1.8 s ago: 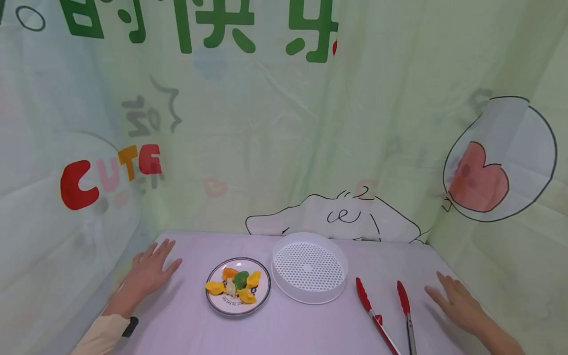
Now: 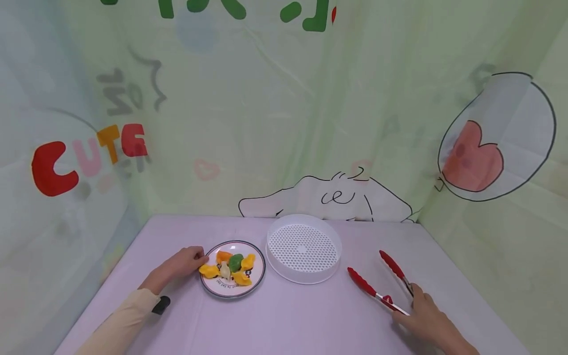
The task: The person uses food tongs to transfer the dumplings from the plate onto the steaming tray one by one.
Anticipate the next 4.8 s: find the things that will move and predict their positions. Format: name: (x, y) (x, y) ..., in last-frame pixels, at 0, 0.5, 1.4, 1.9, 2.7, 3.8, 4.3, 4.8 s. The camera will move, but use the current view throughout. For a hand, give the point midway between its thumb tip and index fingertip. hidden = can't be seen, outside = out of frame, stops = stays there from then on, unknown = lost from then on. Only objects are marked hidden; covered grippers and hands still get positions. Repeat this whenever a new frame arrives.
red-tipped metal tongs: (393, 294) (385, 278) (284, 285) (278, 287) (299, 259) (317, 241) (283, 261) (276, 266)
yellow dumpling: (241, 279) (241, 279) (241, 279) (242, 275) (266, 246) (304, 241) stops
right hand: (413, 301) (399, 288) (299, 291) (292, 295) (316, 264) (332, 247) (299, 266) (292, 272)

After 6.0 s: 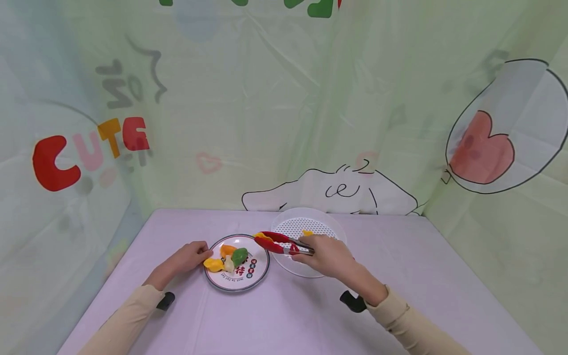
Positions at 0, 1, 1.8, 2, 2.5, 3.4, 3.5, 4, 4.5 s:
red-tipped metal tongs: (293, 247) (317, 244) (313, 239) (309, 238) (288, 245) (269, 256) stops
yellow dumpling: (263, 237) (292, 235) stops
right hand: (309, 253) (333, 250) (330, 244) (324, 243) (303, 249) (286, 262) (286, 263) (285, 261) (282, 260)

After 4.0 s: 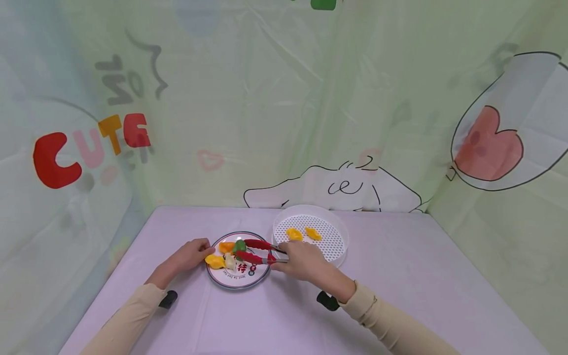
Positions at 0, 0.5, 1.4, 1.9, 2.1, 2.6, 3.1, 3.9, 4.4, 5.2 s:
red-tipped metal tongs: (271, 254) (267, 254) (273, 251) (288, 244) (295, 242) (309, 237) (324, 230) (326, 229) (323, 224) (280, 255)
green dumpling: (239, 248) (236, 247) (237, 243) (252, 234) (258, 230) (275, 224) (294, 217) (301, 219) stops
right hand: (287, 259) (284, 258) (289, 256) (304, 250) (310, 248) (326, 242) (341, 237) (345, 235) (340, 231) (296, 261)

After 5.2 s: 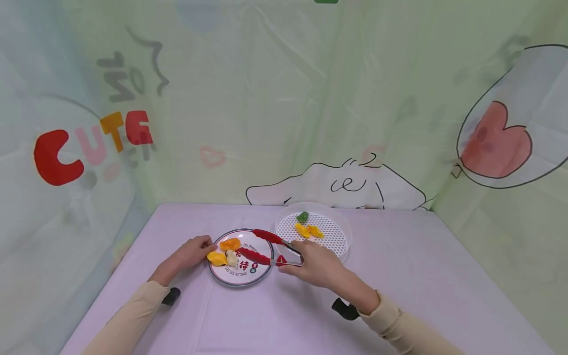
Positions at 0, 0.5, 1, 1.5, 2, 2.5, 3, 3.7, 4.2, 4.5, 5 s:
red-tipped metal tongs: (282, 252) (266, 266) (261, 269) (263, 267) (266, 264) (276, 255) (304, 235) (323, 241) (322, 244) (322, 244) (318, 234)
white dumpling: (232, 258) (232, 258) (232, 258) (233, 257) (237, 255) (246, 244) (275, 221) (297, 231) (296, 236) (300, 237) (301, 238)
right hand: (298, 259) (283, 271) (277, 274) (278, 270) (280, 269) (291, 262) (320, 242) (339, 247) (339, 250) (340, 250) (336, 241)

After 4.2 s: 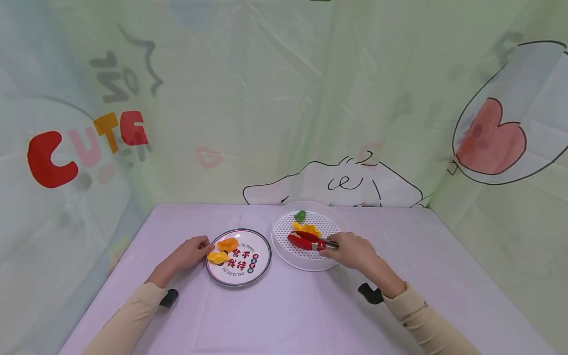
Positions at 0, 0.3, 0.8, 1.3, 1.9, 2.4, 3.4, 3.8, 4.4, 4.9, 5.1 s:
red-tipped metal tongs: (319, 243) (320, 242) (315, 233) (285, 241) (252, 263) (250, 261) (251, 260) (251, 259) (257, 258) (264, 255) (270, 252)
yellow dumpling: (217, 256) (217, 256) (217, 256) (217, 256) (217, 256) (217, 256) (219, 254) (220, 253) (224, 252) (230, 247) (235, 243)
right hand: (337, 248) (337, 248) (333, 239) (302, 244) (268, 266) (266, 263) (266, 263) (267, 262) (272, 262) (280, 259) (285, 256)

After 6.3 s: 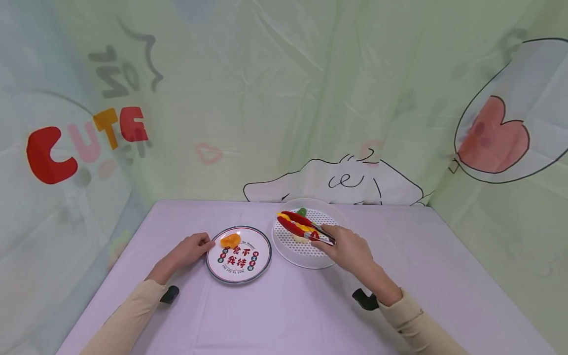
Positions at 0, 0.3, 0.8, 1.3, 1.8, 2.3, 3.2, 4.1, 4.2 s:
red-tipped metal tongs: (312, 231) (311, 228) (309, 228) (310, 227) (311, 219) (287, 225) (254, 244) stops
right hand: (330, 236) (328, 234) (325, 232) (327, 233) (327, 224) (305, 228) (272, 249) stops

